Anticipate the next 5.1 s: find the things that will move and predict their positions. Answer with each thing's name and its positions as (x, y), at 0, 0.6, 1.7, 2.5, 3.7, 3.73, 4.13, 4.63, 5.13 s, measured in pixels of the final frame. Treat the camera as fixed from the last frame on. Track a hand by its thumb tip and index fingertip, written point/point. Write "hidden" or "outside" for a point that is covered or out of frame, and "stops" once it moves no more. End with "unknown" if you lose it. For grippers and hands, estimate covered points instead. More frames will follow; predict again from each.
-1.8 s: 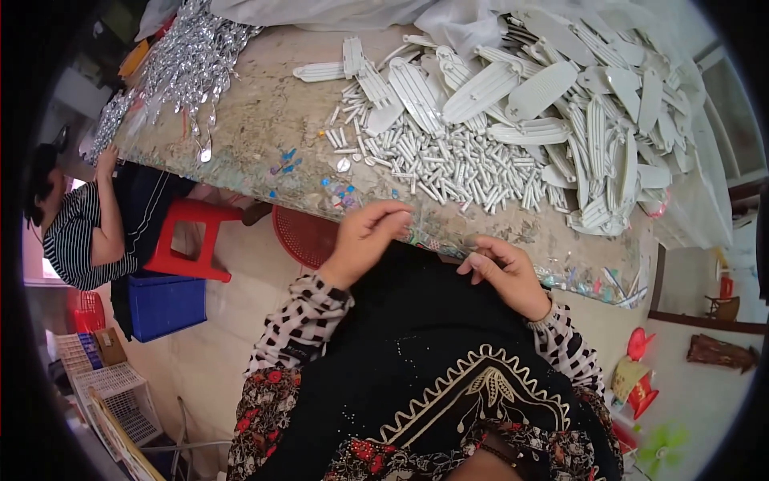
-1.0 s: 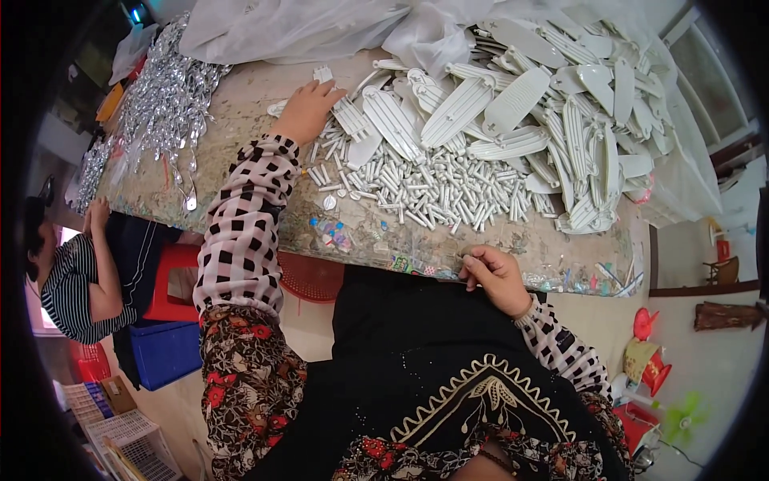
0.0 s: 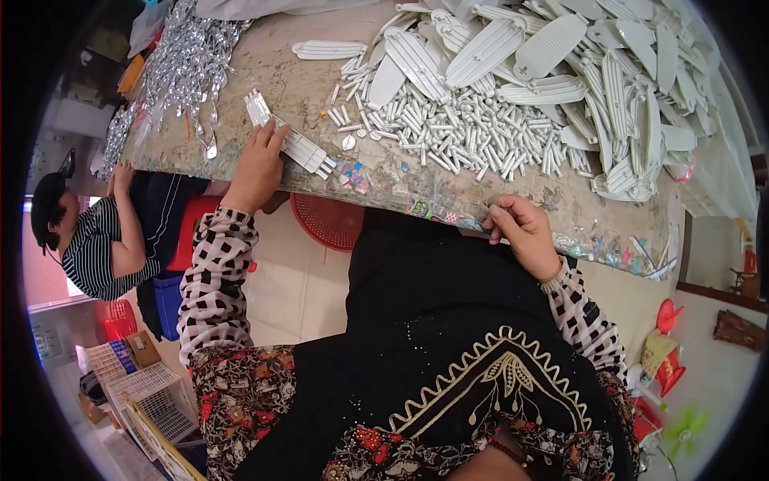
white pronged plastic base: (261, 114) (269, 116) (276, 125) (276, 125) (274, 155) (294, 167) (438, 218) (501, 211) (505, 225)
white oval ribbed plastic plate: (329, 49) (329, 49) (294, 35) (489, 182) (529, 192) (532, 191) (532, 212) (512, 210) (502, 222)
left hand: (269, 157)/(283, 127) (277, 139)/(291, 113) (280, 65)/(287, 39) (486, 202)/(500, 185) (289, 132)/(279, 103) (301, 137)/(295, 108) (436, 129)/(463, 135) (478, 155)/(504, 138) (482, 206)/(494, 148)
right hand: (495, 211)/(488, 208) (493, 212)/(486, 210) (496, 210)/(489, 206) (480, 225)/(507, 168) (521, 210)/(538, 170) (521, 210)/(538, 171) (517, 245)/(543, 181) (494, 269)/(518, 202) (492, 284)/(510, 212)

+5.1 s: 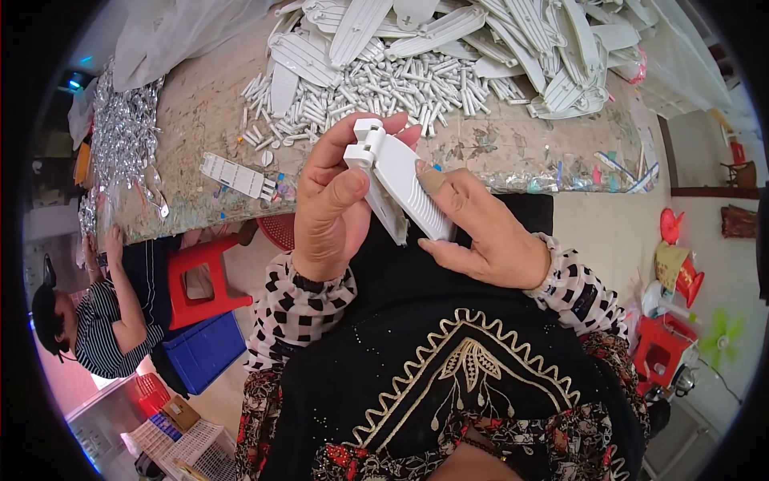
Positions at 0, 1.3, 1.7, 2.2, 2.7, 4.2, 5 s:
white pronged plastic base: (380, 190) (415, 221) (425, 238) (393, 180) (394, 167) (396, 174) (399, 173)
white oval ribbed plastic plate: (408, 184) (416, 207) (423, 222) (401, 188) (401, 176) (405, 180) (406, 179)
left hand: (356, 178)/(372, 111) (427, 233)/(407, 168) (430, 254)/(431, 214) (396, 208)/(380, 199) (385, 197)/(373, 182) (385, 196)/(384, 179) (386, 194)/(382, 179)
right hand: (433, 252)/(418, 171) (443, 218)/(433, 167) (462, 235)/(460, 213) (452, 122)/(445, 107) (433, 145)/(428, 131) (348, 122)/(367, 121) (350, 111)/(362, 86)

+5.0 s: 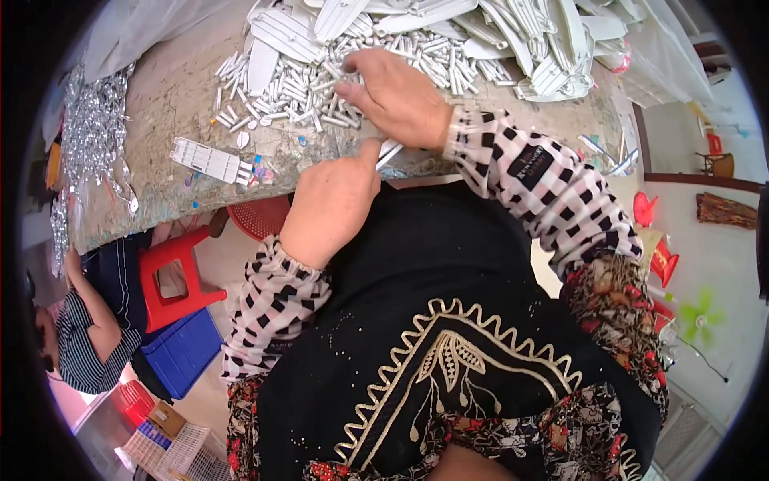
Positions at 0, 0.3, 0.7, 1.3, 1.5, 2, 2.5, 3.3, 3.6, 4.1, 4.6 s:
white pronged plastic base: (384, 150) (372, 139) (447, 184) (669, 154) (636, 138) (699, 145) (636, 129) hidden hidden hidden hidden
white oval ribbed plastic plate: (390, 156) (383, 143) (452, 114) (659, 144) (630, 133) (691, 135) (628, 124) hidden hidden hidden hidden
left hand: (370, 172)/(366, 157) (367, 168)/(359, 148) (471, 101)/(461, 85) (488, 122)/(487, 124) (491, 126)/(490, 133) (487, 148)/(490, 159) (495, 152)/(500, 164) (483, 166)/(488, 174) (459, 178)/(472, 182) (300, 157)/(307, 144) (209, 136)/(175, 146)
right hand: (337, 86)/(348, 61) (438, 42)/(429, 51) (455, 173)/(428, 154) (647, 183)/(647, 175) (626, 168)/(633, 166) (666, 165)/(666, 162) (624, 163)/(632, 161) (705, 51)/(660, 18) (430, 202)/(405, 180) (367, 121)/(363, 105) (382, 111)/(377, 100)

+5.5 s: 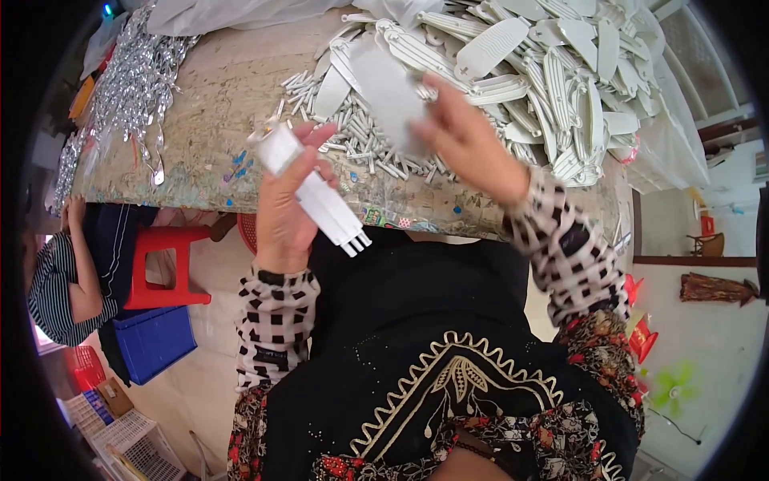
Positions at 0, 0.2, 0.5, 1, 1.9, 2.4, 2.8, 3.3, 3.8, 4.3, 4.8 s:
white pronged plastic base: (312, 189) (338, 183) (366, 190) (394, 206) (415, 225) (449, 239) (449, 262) (413, 214) (404, 212) (416, 210) (416, 209)
white oval ribbed plastic plate: (388, 96) (398, 186) (417, 178) (416, 193) (432, 212) (453, 226) (451, 246) (418, 223) (407, 224) (419, 219) (419, 218)
small white plastic pin: hidden hidden hidden hidden hidden hidden hidden hidden (461, 160) (442, 190) hidden
left hand: (313, 150)/(309, 125) (362, 151)/(350, 131) (380, 152)/(377, 140) (358, 162)/(390, 134) (412, 187)/(420, 155) (448, 244)/(449, 163) (445, 279)/(447, 244) (415, 249)/(405, 233) (407, 239)/(390, 234) stops
right hand: (420, 131)/(408, 97) (413, 201)/(417, 155) (425, 216)/(432, 158) (420, 238)/(420, 175) (424, 261)/(433, 197) (478, 239)/(483, 192) (487, 258)/(486, 236) (474, 185)/(464, 173) (465, 163)/(462, 157) (444, 176)/(437, 170) (445, 198)/(443, 188)

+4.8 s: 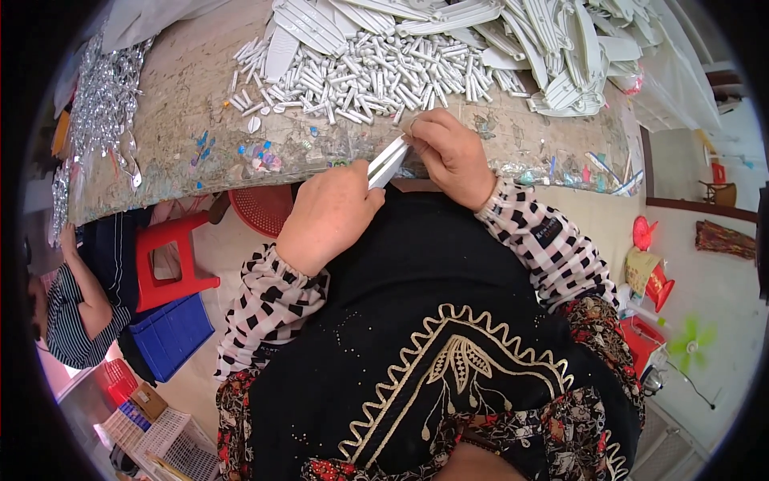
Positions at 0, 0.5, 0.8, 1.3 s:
white pronged plastic base: (383, 156) (388, 164) (384, 164) (407, 195)
white oval ribbed plastic plate: (389, 166) (395, 171) (390, 171) (387, 114)
left hand: (374, 190)/(356, 186) (372, 193)/(360, 189) (372, 191)/(359, 187) (404, 114)/(410, 100)
right hand: (414, 139)/(409, 128) (368, 99)/(379, 111) (363, 109)/(374, 121) (424, 162)/(404, 155)

